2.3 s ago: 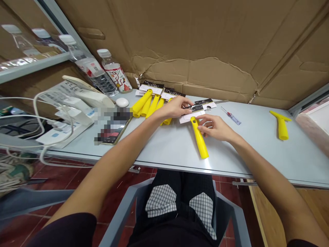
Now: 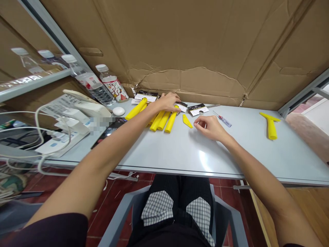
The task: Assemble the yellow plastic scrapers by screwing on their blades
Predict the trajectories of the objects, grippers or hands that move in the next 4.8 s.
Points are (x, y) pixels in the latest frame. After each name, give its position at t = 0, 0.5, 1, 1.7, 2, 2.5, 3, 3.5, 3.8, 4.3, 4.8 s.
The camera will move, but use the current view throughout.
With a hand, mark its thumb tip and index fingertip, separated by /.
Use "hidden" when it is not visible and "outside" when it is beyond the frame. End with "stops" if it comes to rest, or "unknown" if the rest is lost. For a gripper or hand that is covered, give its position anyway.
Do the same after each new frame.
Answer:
yellow T-shaped scraper body: (271, 125) (271, 125) (267, 128) (181, 136) (188, 142) (186, 143) (186, 142) (186, 140) (186, 141) (186, 137) (179, 124)
small clear and red screwdriver: (223, 120) (223, 120) (223, 120) (223, 120) (222, 120) (221, 119) (220, 119) (219, 118) (220, 117) (219, 118) (216, 119)
left hand: (180, 110)/(181, 104) (183, 108)/(185, 106) (188, 112)/(192, 109) (190, 118)/(189, 124) (192, 125)/(194, 128) (195, 127)/(192, 130) (197, 130)/(195, 128) (195, 128)/(193, 130) (195, 130)/(194, 131) (191, 127)/(189, 122) (183, 113)/(181, 110)
right hand: (196, 125)/(195, 127) (220, 108)/(219, 110) (262, 120)/(263, 119) (180, 137)/(179, 128) (209, 118)/(209, 120) (215, 120)/(211, 121) (221, 118)/(222, 117) (223, 121)/(219, 119) (225, 121)/(221, 119) (213, 122)/(207, 124) (189, 127)/(187, 125)

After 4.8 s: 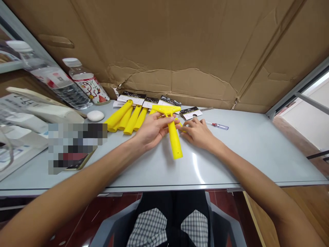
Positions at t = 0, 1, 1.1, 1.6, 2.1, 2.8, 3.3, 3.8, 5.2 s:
yellow T-shaped scraper body: (173, 130) (172, 139) (172, 139) (173, 139) (172, 140) (173, 144) (173, 151) (173, 153) (170, 154)
small yellow clamp plate: (180, 127) (187, 130) (187, 128) (191, 130) (191, 130) (191, 130) hidden hidden hidden
metal scraper blade: (207, 108) (207, 108) (207, 108) (207, 108) (207, 110) (196, 119) (191, 125) (190, 126) (183, 128)
left hand: (176, 118)/(174, 114) (183, 130)/(179, 125) (183, 130)/(180, 126) (182, 129)/(180, 126) (180, 128)/(178, 125) (185, 132)/(184, 130) (187, 140)/(187, 137) (189, 143)/(191, 139) (185, 130)/(183, 139)
right hand: (183, 132)/(181, 131) (191, 130)/(189, 129) (191, 129)/(190, 129) (212, 116)/(209, 117) (208, 112)/(207, 111) (190, 118)/(198, 117) (184, 124)/(188, 122) (184, 125)/(186, 123) (180, 122)/(182, 126)

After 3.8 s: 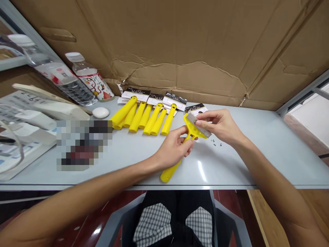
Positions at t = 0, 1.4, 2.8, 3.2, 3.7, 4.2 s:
yellow T-shaped scraper body: (179, 152) (176, 153) (174, 145) (175, 147) (174, 148) (176, 152)
small yellow clamp plate: hidden hidden (191, 127) (193, 129) (203, 115) (190, 125)
metal scraper blade: (198, 125) (190, 128) (185, 121) (186, 122) (186, 122) (183, 121)
left hand: (197, 143)/(198, 138) (191, 128)/(190, 138) (182, 119)/(181, 125) (185, 122)/(185, 127) (184, 123)/(184, 127) (189, 129)/(189, 132)
right hand: (192, 124)/(193, 122) (187, 121)/(188, 125) (198, 128)/(195, 129) (200, 128)/(200, 129) (200, 115)/(203, 115) (185, 125)/(191, 127)

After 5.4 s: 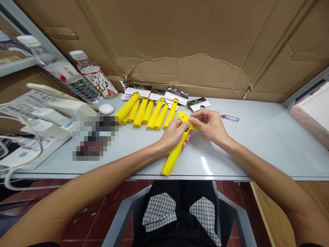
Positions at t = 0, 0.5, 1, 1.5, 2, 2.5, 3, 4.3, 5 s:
yellow T-shaped scraper body: (178, 145) (179, 144) (178, 145) (178, 142) (179, 144) (180, 153) (180, 149) (178, 141) (186, 129)
small yellow clamp plate: (187, 119) (192, 121) (191, 122) (188, 120) (191, 123) (196, 130) (195, 128) (192, 119) (193, 117)
metal scraper blade: (189, 115) (193, 117) (194, 118) (191, 116) (193, 119) (195, 122) (198, 125) (195, 115) (195, 114)
tiny metal nut: hidden hidden hidden (208, 125) (207, 126) (191, 125) (191, 123) hidden hidden
left hand: (190, 124)/(190, 130) (192, 125)/(194, 130) (190, 126)/(192, 130) (189, 125)/(188, 127) (191, 127)/(191, 132) (196, 135)/(195, 139) (194, 133)/(195, 137) (194, 128)/(183, 107) (189, 129)/(191, 115)
right hand: (187, 118)/(190, 120) (194, 125)/(194, 115) (196, 122)/(196, 118) (214, 125)/(208, 126) (210, 126)/(209, 127) (191, 127)/(192, 123) (209, 106)/(211, 110) (193, 130)/(199, 130) (191, 127)/(199, 129)

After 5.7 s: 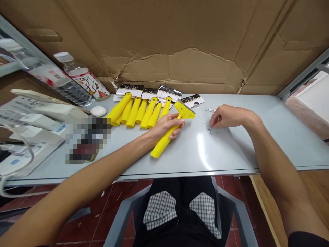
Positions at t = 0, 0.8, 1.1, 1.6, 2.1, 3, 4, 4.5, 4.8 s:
yellow T-shaped scraper body: (171, 131) (171, 136) (171, 138) (172, 140) (172, 141) (172, 137) stops
small yellow clamp plate: (185, 110) (183, 113) (182, 115) (182, 116) (183, 117) (180, 114) stops
metal scraper blade: (187, 106) (184, 108) stops
small clear and red screwdriver: (211, 110) (211, 110) (211, 110) (211, 110) (211, 110) (207, 115) (206, 116) (205, 114) (203, 112)
tiny metal screw: (211, 127) (202, 118) (190, 120) (189, 119) (190, 120) (186, 116) stops
left hand: (188, 121)/(182, 122) (186, 126)/(179, 126) (189, 129)/(181, 126) (190, 130)/(181, 128) (190, 132)/(182, 130) (186, 126)/(178, 124) (186, 126)/(177, 124) (186, 127)/(179, 126) (186, 128)/(180, 126)
right hand: (216, 128)/(212, 129) (203, 120)/(203, 121) (191, 121)/(192, 122) (192, 121)/(188, 120) (190, 122)/(192, 116) (207, 118)/(206, 118) (206, 119)/(203, 120) (204, 116)/(202, 119) (204, 112)/(195, 112)

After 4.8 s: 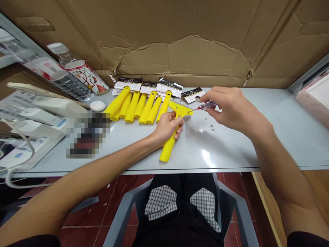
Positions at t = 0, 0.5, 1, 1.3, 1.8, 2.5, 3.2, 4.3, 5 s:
right hand: (205, 106)/(196, 107) (204, 103)/(198, 106) (205, 98)/(204, 103) (202, 111)/(198, 113) (207, 107)/(203, 102) (207, 108)/(199, 111) (209, 110)/(205, 104) (205, 105)/(208, 102) (206, 103)/(211, 108)

